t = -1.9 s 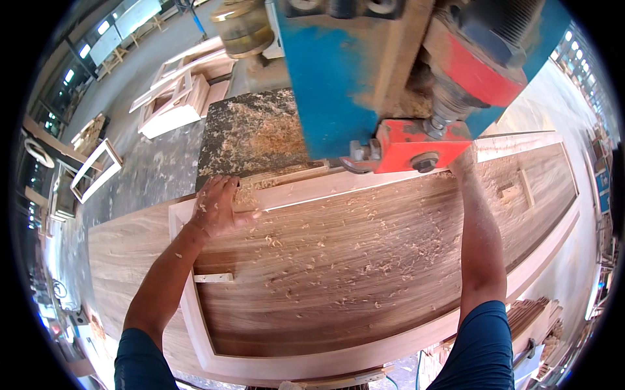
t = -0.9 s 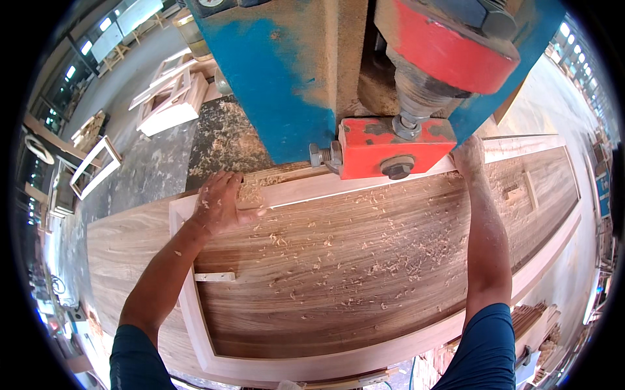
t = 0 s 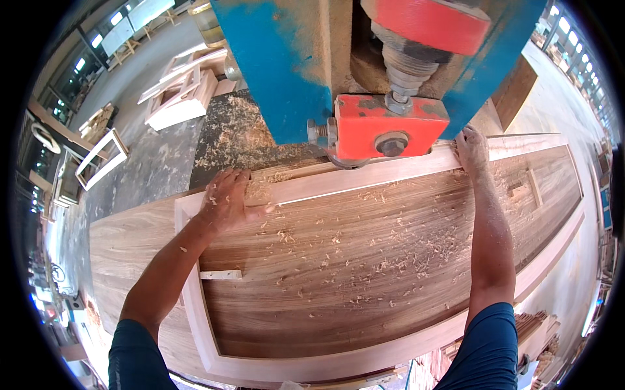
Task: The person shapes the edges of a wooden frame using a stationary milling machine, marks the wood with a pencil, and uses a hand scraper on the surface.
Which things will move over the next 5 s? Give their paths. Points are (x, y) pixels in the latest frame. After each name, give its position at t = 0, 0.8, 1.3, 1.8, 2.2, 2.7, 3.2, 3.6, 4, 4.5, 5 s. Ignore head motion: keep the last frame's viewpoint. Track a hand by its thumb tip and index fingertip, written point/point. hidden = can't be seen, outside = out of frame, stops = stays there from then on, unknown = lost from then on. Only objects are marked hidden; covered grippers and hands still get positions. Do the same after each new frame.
long pale wooden frame with a notched edge: (386, 252) (391, 250) (404, 250) (419, 261) (431, 268) (432, 266) (421, 257) (417, 255) (406, 258) (400, 257) (400, 255)
large wooden jig board with stop blocks: (344, 259) (348, 256) (358, 261) (365, 266) stops
silver marker pen with black tip: hidden hidden hidden hidden hidden hidden hidden hidden hidden (403, 182) (386, 174)
left hand: (269, 211)/(243, 172) (269, 208)/(245, 169) (265, 209)/(244, 169) (277, 208)/(256, 172) (277, 204)/(258, 174) (278, 200)/(259, 171) (269, 203)/(250, 172) (272, 205)/(253, 169) (275, 205)/(254, 169) stops
right hand: (457, 130)/(458, 138) (459, 132)/(458, 137) (458, 137)/(459, 145) (353, 372)/(344, 378) outside (311, 384)/(306, 374) (296, 377)/(289, 375) (309, 389)/(304, 387) (429, 362)/(415, 361) (382, 173)/(380, 178) (364, 169)/(365, 171)

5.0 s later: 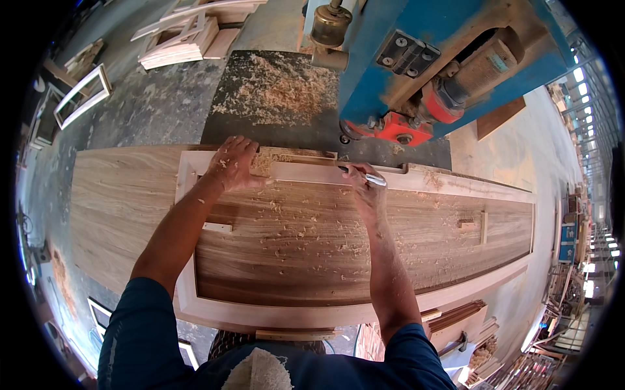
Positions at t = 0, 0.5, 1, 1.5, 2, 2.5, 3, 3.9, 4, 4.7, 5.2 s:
long pale wooden frame with a notched edge: (361, 240) (360, 241) (359, 242) (360, 243) (381, 240) (399, 250) (370, 243) (355, 237) (359, 238) (368, 240) (378, 242)
silver marker pen with black tip: (365, 175) (365, 177) (364, 177) (363, 178) (439, 291) (432, 304) (409, 255) (360, 177) (365, 177) (435, 293) (433, 283)
left hand: (265, 184)/(253, 142) (265, 185)/(252, 143) (264, 185)/(252, 142) (265, 184)/(252, 143) (257, 178)/(249, 142) (251, 173)/(245, 142) (266, 176)/(253, 140) (270, 177)/(255, 139) (272, 177)/(258, 140) (270, 174)/(257, 139) (264, 171)/(249, 132)
right hand: (350, 168)/(349, 168) (349, 169)/(348, 169) (349, 170)/(348, 172) (350, 173)/(347, 175) (435, 282)/(432, 279) (424, 296)/(428, 305) (416, 245)/(395, 242) (349, 169)/(348, 167) (350, 169)/(350, 167) (434, 282)/(447, 290) (429, 278)/(446, 292)

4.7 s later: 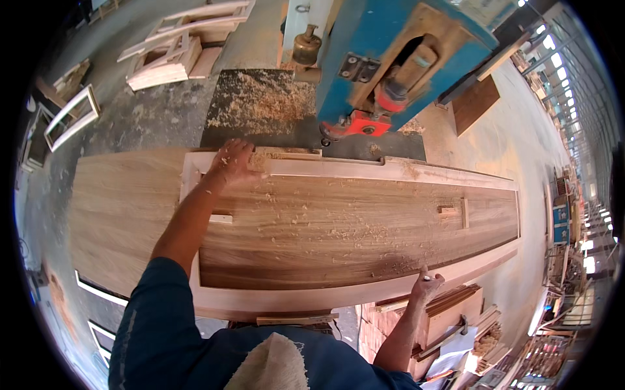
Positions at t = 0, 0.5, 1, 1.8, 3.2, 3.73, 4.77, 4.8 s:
long pale wooden frame with a notched edge: (356, 229) (366, 231) (370, 231) (368, 233) (444, 353) outside outside outside
silver marker pen with black tip: (427, 277) (423, 268) (419, 270) hidden hidden hidden outside outside
left hand: (264, 176)/(250, 146) (258, 174)/(243, 140) (255, 168)/(242, 137) (185, 208)/(175, 203) (247, 209)/(239, 202) (375, 274)/(371, 263) outside outside
right hand: (424, 266)/(438, 273) (419, 264)/(438, 276) (417, 269)/(432, 276) (429, 266)/(441, 279) outside outside outside outside

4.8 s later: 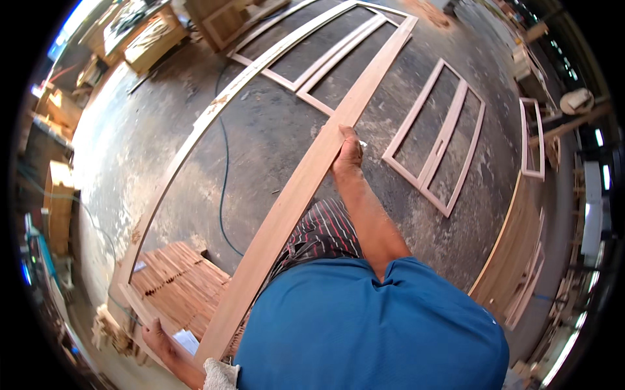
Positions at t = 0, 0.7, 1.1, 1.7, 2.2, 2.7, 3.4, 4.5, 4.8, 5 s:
long pale wooden frame with a notched edge: (259, 146) (312, 126) (328, 119) (353, 106) (364, 100) (379, 96) (370, 88) (391, 90) stops
silver marker pen with black tip: (362, 143) (388, 142) (395, 134) (403, 110) (408, 95) (419, 85) (401, 119) (408, 141) (395, 159) (387, 155)
left hand: (157, 323)/(155, 324) (136, 178)/(124, 192) (168, 121)/(156, 127) (208, 113)/(196, 121) (257, 139)/(243, 150) (308, 126)/(296, 138) (306, 106)/(287, 112) (347, 103)/(346, 108) (352, 115)/(354, 120) (349, 119)/(349, 125)
right hand: (340, 125)/(332, 123) (383, 123)/(381, 127) (389, 119)/(388, 124) (393, 96)/(391, 103) (399, 88)/(398, 91) (408, 79)/(408, 80) (388, 107)/(381, 110) (402, 129)/(396, 135) (396, 149)/(389, 148) (389, 144)/(382, 143)

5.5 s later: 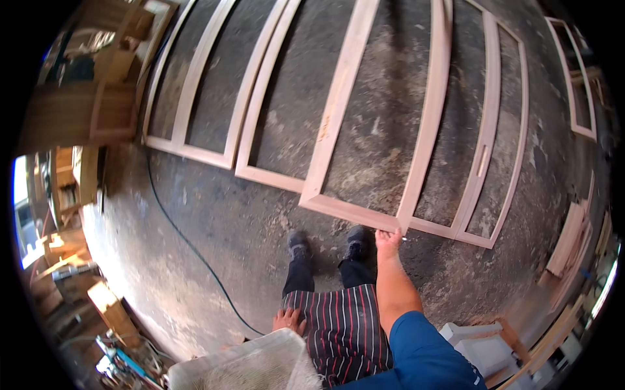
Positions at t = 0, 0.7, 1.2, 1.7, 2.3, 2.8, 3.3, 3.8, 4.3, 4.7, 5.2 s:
long pale wooden frame with a notched edge: (386, 93) (388, 76) stops
long pale wooden frame with plain edges: (229, 68) (229, 68) (229, 68) (229, 68) (229, 68) (229, 68) (229, 68) (222, 75) (225, 85) (212, 77) (147, 45)
silver marker pen with black tip: (402, 238) (388, 238) (286, 317) (178, 321) hidden hidden hidden hidden hidden hidden hidden
left hand: (305, 322)/(298, 312) (308, 328)/(300, 318) (267, 376)/(274, 358) (174, 315)/(180, 312) (114, 244)/(121, 245) (102, 210)/(110, 209) (140, 226)/(142, 218) (141, 217)/(142, 209) (142, 225)/(142, 214) (146, 222)/(146, 214) (100, 141)/(112, 137)
right hand: (401, 226)/(390, 222) (377, 229)/(372, 231) (275, 333)/(287, 321) (180, 327)/(190, 319) (104, 256)/(114, 248) (118, 200)/(124, 205) (188, 200)/(192, 202) (213, 162)/(218, 156) (220, 167)/(224, 157) (199, 161)/(212, 158) (115, 159)/(125, 155)

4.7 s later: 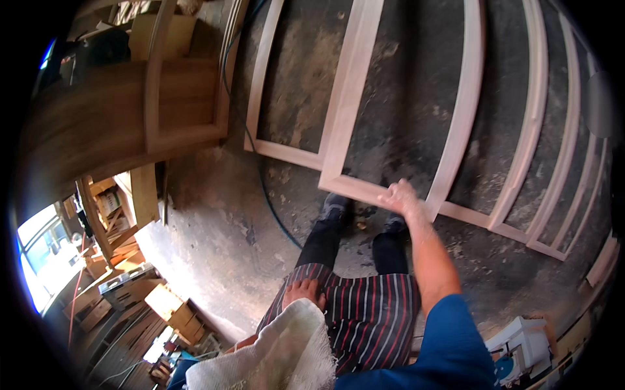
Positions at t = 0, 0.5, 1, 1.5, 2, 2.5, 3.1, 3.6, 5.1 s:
long pale wooden frame with plain edges: (410, 83) (439, 18) (315, 111) outside hidden (540, 348) outside outside outside
left hand: (324, 295)/(316, 282) (226, 209)/(254, 192) (167, 312)/(179, 300) outside/(114, 369) unknown
right hand: (383, 198)/(394, 191) (343, 272)/(362, 257) (425, 200)/(435, 190) (534, 197)/(506, 183) unknown

